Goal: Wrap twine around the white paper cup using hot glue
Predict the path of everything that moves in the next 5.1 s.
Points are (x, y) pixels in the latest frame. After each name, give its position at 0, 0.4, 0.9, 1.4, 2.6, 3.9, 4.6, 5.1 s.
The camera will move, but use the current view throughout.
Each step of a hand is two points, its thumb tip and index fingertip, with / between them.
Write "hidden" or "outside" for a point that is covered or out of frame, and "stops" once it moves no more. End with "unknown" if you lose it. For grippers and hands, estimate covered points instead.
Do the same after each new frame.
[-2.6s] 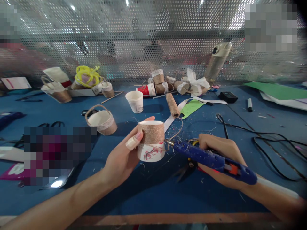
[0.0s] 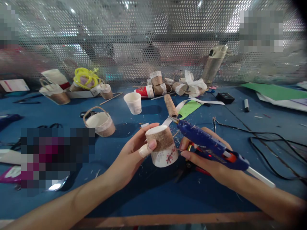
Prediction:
twine-wrapped white paper cup: (162, 146) (161, 145) (165, 149) (167, 151) (155, 145) (146, 143) (147, 141) (149, 144)
blue hot glue gun: (210, 144) (214, 139) (211, 137) (209, 137) (196, 137) (209, 131) (226, 140) (206, 164)
left hand: (157, 139)/(159, 126) (156, 139)/(158, 125) (157, 142)/(160, 128) (159, 145)/(163, 128) (147, 136)/(158, 126) (137, 130)/(152, 124) (141, 130)/(153, 126) (144, 131)/(156, 126)
right hand: (181, 153)/(188, 148) (183, 148)/(190, 149) (182, 147)/(189, 148) (182, 148)/(188, 146) (174, 145)/(180, 142) (187, 136)/(194, 135) (198, 140)/(201, 140) (193, 161)/(202, 165)

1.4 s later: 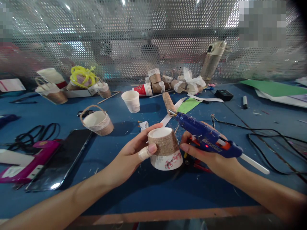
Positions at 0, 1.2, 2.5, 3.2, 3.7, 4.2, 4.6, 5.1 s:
twine-wrapped white paper cup: (165, 148) (153, 143) (143, 141) (145, 139) (146, 142) (147, 139) stops
blue hot glue gun: (206, 134) (194, 134) (207, 128) (223, 137) (203, 161) (202, 163) (201, 162) (199, 158)
left hand: (156, 143)/(161, 126) (144, 134)/(155, 124) (133, 128)/(149, 122) (138, 128)/(150, 124) (141, 129)/(153, 124) (144, 132)/(148, 122) (146, 133)/(149, 123) (144, 130)/(149, 121)
right hand: (180, 146)/(186, 144) (171, 142)/(178, 140) (184, 133)/(192, 132) (195, 138)/(198, 137) (191, 158)/(200, 162) (194, 159)/(201, 161) (191, 160)/(199, 163) (192, 158)/(201, 159)

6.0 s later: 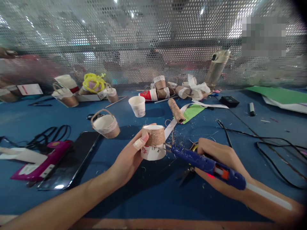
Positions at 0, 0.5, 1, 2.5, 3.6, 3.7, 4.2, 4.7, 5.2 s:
twine-wrapped white paper cup: (153, 142) (154, 145) (152, 143) (157, 150) (167, 154) (168, 154) (169, 154) (160, 152) (156, 144)
blue hot glue gun: (206, 165) (206, 171) (203, 163) (214, 138) (201, 139) (201, 140) (202, 141) (199, 142) (216, 143)
left hand: (148, 131)/(156, 127) (151, 134)/(156, 126) (146, 130)/(154, 126) (163, 143)/(157, 134) (164, 148)/(167, 137) (164, 148)/(167, 137) (163, 145)/(167, 134) (159, 141)/(162, 131) (150, 133)/(161, 132)
right hand: (196, 162)/(207, 166) (198, 168)/(206, 171) (195, 162)/(205, 167) (187, 146)/(191, 148) (184, 149)/(189, 146) (183, 149)/(188, 146) (183, 150)/(188, 147) (181, 153)/(186, 146) (189, 152)/(197, 148)

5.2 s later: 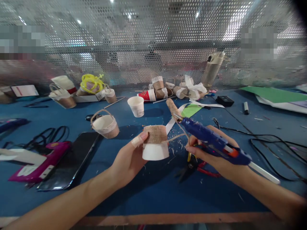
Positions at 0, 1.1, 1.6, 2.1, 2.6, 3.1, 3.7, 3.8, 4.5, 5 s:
blue hot glue gun: (213, 140) (210, 165) (207, 166) (206, 162) (207, 163) (207, 165) (205, 155) (210, 147) (199, 136) (206, 135)
left hand: (149, 131)/(160, 131) (151, 137)/(154, 125) (153, 138)/(152, 122) (151, 136)/(152, 122) (146, 131)/(157, 129) (148, 132)/(157, 131) (147, 131)/(156, 130) (147, 132)/(155, 132) (152, 134)/(157, 131) (159, 137)/(156, 131)
right hand: (187, 149)/(194, 145) (196, 165)/(208, 165) (195, 164)/(208, 164) (196, 162)/(208, 162) (196, 162)/(208, 163) (195, 162)/(208, 164) (196, 158)/(206, 161) (193, 151)/(202, 156) (176, 153)/(180, 143) (180, 147)/(187, 144)

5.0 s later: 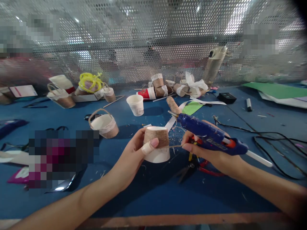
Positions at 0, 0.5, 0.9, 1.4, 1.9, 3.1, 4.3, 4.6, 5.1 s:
twine-wrapped white paper cup: (156, 144) (161, 148) (163, 149) (164, 152) (153, 150) (150, 142) (149, 141) (148, 142) (150, 142)
blue hot glue gun: (209, 134) (203, 133) (202, 134) (201, 140) (203, 127) (210, 162) (205, 162) (203, 164) (203, 165)
left hand: (159, 137)/(156, 130) (159, 142)/(161, 133) (159, 144)/(162, 132) (159, 145)/(169, 137) (142, 136)/(160, 132) (143, 130)/(157, 128) (142, 130)/(151, 125) (141, 129)/(153, 126) (142, 128)/(152, 123)
right hand: (181, 146)/(188, 143) (180, 147)/(187, 146) (180, 148)/(187, 146) (179, 155)/(186, 148) (182, 139)/(191, 135) (193, 162)/(203, 164) (193, 161)/(205, 163) (193, 162)/(206, 164) (192, 165)/(204, 165)

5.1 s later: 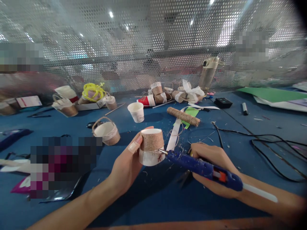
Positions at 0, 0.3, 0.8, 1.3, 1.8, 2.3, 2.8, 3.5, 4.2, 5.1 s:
twine-wrapped white paper cup: (152, 147) (149, 147) (149, 147) (151, 147) (157, 150) (153, 148) (156, 150) (157, 151) (163, 154) (167, 155)
blue hot glue gun: (203, 169) (201, 164) (201, 166) (211, 154) (204, 147) (204, 156) (200, 150) (207, 144) (204, 140) (202, 141)
left hand: (143, 134)/(153, 129) (143, 137)/(152, 132) (144, 135)/(153, 135) (144, 135)/(153, 134) (155, 139)/(161, 136) (153, 138)/(157, 135) (157, 141)/(160, 137) (158, 143)/(157, 137) (159, 146)/(163, 139) (161, 152)/(165, 138)
right hand: (192, 169)/(204, 169) (194, 165)/(203, 166) (192, 167)/(204, 167) (192, 156)/(199, 160) (181, 160)/(184, 153) (182, 164)/(186, 159) (178, 163)/(180, 153) (180, 154)/(187, 153) (180, 152)/(186, 154) (180, 155)/(187, 152)

